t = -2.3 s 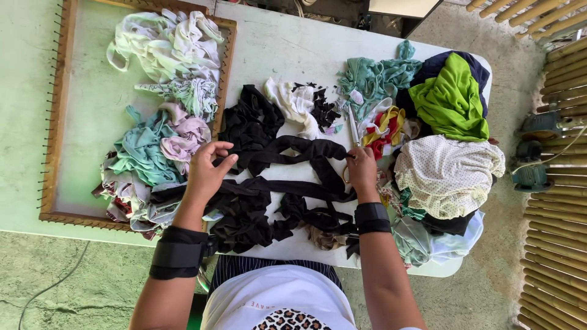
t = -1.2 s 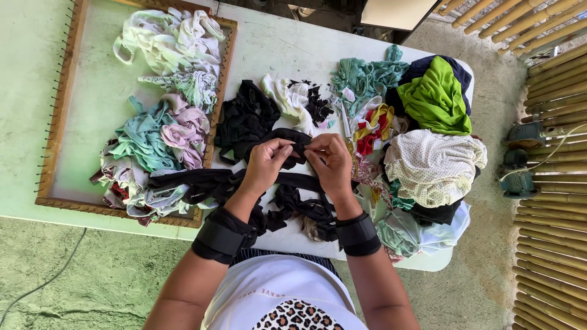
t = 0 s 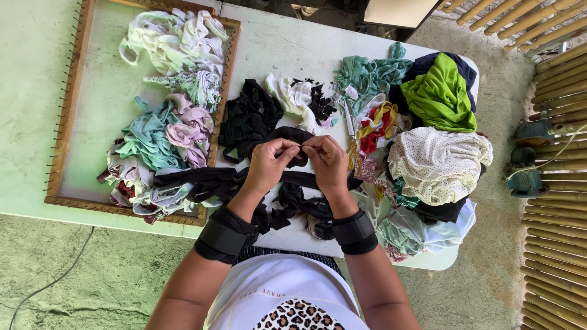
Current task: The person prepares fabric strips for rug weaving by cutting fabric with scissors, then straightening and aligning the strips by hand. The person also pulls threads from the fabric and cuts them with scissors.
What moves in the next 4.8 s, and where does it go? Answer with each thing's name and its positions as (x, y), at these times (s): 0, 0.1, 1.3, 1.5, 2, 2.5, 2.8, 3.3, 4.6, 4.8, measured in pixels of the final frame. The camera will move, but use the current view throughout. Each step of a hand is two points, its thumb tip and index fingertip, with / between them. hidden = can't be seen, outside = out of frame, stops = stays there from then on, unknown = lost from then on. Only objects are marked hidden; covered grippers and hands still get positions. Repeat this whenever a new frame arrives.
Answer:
left hand: (298, 148)/(299, 150) (296, 146)/(298, 148) (288, 144)/(289, 146) (279, 143)/(280, 146) (270, 131)/(282, 139) (274, 135)/(284, 138) (275, 136)/(291, 138) (300, 156)/(299, 153) (304, 144)/(303, 142) (308, 147)/(307, 145)
right hand: (306, 147)/(308, 146) (308, 146)/(310, 144) (297, 150)/(293, 138) (287, 150)/(285, 140) (295, 155)/(294, 156) (306, 156)/(307, 158) (295, 166)/(295, 168) (311, 155)/(312, 154) (319, 138)/(319, 139) (313, 143)/(312, 142)

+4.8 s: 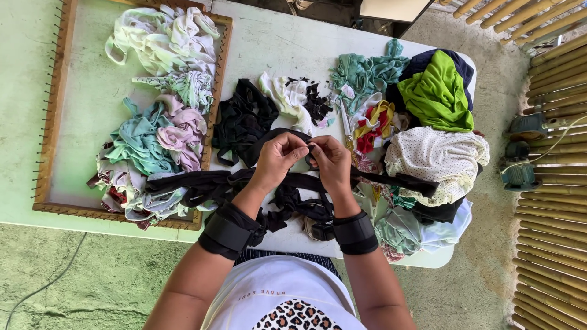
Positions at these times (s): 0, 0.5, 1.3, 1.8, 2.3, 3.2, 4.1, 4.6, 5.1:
left hand: (306, 150)/(305, 148) (302, 149)/(300, 147) (305, 154)/(304, 150) (296, 144)/(298, 143) (289, 143)/(292, 144) (301, 159)/(302, 159) (298, 159)/(297, 157) (303, 157)/(303, 157) (309, 160)/(308, 157)
right hand: (311, 145)/(310, 143) (308, 150)/(308, 142) (312, 143)/(312, 144) (303, 159)/(304, 147) (298, 164)/(299, 159) (302, 157)/(303, 155) (305, 160)/(306, 155) (308, 163)/(310, 156) (314, 162)/(317, 158)

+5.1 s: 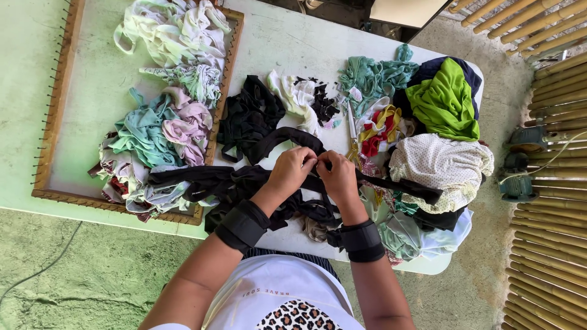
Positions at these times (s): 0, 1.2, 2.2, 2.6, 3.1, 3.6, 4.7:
long black fabric strip: (310, 145) (309, 147) (303, 165) (305, 165) (306, 167) (307, 175) (303, 144)
left hand: (314, 160)/(313, 157) (306, 153)/(306, 156) (299, 181)/(289, 183) (296, 171)/(300, 175) (306, 171)/(304, 178) (292, 169)/(290, 173) (297, 126)/(297, 122)
right hand: (318, 163)/(321, 158) (317, 162)/(317, 155) (305, 183)/(307, 192) (309, 175)/(306, 182) (304, 174)/(312, 175) (327, 167)/(324, 169) (349, 173)/(358, 161)

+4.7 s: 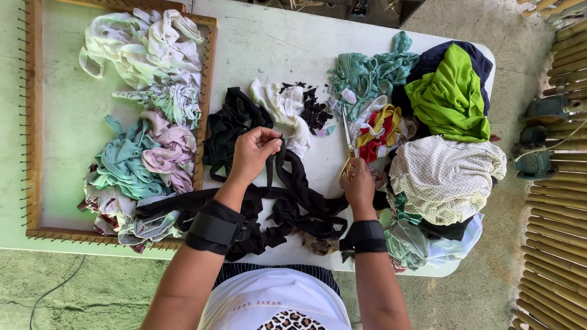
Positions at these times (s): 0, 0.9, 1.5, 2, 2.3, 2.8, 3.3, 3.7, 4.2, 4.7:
gold-handled scissors: (350, 147) (310, 160) (318, 153) (333, 148) (317, 130) (314, 136) (303, 159) (317, 152) (354, 144) (346, 176)
long black fabric strip: (288, 161) (292, 169) (296, 167) (294, 171) (294, 170) (287, 168) (291, 168) (293, 167) (290, 165) (278, 176)
left hand: (279, 141)/(279, 137) (296, 140)/(285, 132) (306, 135)/(299, 125) (289, 142)/(288, 139) (294, 159)/(307, 145) (282, 146)/(283, 143) (293, 142)/(292, 138) (298, 138)/(297, 135) (273, 155)/(272, 148) (267, 175)/(267, 154)
right hand: (344, 175)/(353, 162) (309, 197)/(315, 162) (319, 189)/(321, 162) (325, 172)/(330, 150) (300, 162)/(314, 134) (300, 163)/(317, 134) (304, 195)/(311, 166) (313, 183)/(321, 161) (342, 173)/(357, 150) (288, 194)/(278, 157)

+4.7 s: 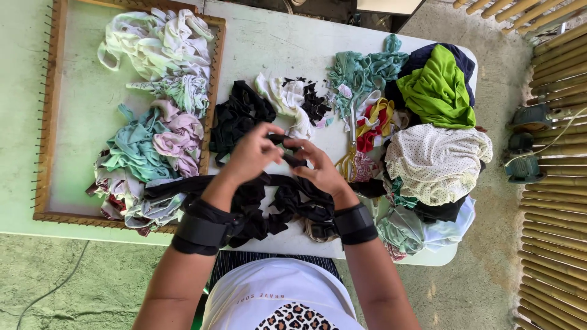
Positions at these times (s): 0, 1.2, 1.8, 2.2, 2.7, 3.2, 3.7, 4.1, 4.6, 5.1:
long black fabric strip: (290, 154) (298, 165) (267, 165) (292, 170) (308, 167) (295, 157) (301, 155) (291, 148) (292, 167) (308, 172)
left hand: (281, 152)/(281, 134) (292, 168)/(291, 162) (177, 156)/(176, 160) (277, 173)/(279, 154) (304, 175)/(301, 172) (276, 160)/(276, 167) (225, 146)/(227, 157) (194, 141)/(202, 150) (236, 161)/(234, 162) (246, 161)/(250, 153)
right hand: (299, 172)/(291, 137) (311, 169)/(300, 166) (321, 170)/(318, 174) (310, 165)/(307, 177) (315, 170)/(313, 169) (303, 160)/(301, 163) (315, 180)/(317, 177) (287, 188)/(289, 177) (301, 171)/(303, 165) (264, 154)/(257, 141)

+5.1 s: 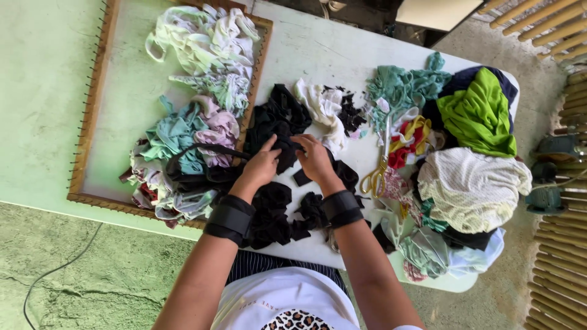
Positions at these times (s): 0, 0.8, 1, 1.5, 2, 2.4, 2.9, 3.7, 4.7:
wide black fabric strip: (286, 148) (333, 128) (329, 137) (372, 156) (352, 163) (346, 164) (329, 163) (326, 164) (321, 169)
left hand: (276, 159)/(280, 152) (262, 157)/(266, 161) (288, 157)/(284, 126) (305, 162)/(303, 155) (289, 155)/(283, 153) (277, 155)/(272, 149) (250, 142)/(248, 140) (247, 139)/(239, 131) (321, 179)/(320, 167)
right hand: (297, 154)/(291, 140) (358, 122)/(370, 103) (367, 128)/(377, 108) (449, 159)/(470, 148) (427, 173)/(432, 171) (420, 179)/(425, 176) (414, 181)/(420, 175) (408, 186)/(414, 181) (328, 161)/(328, 165)

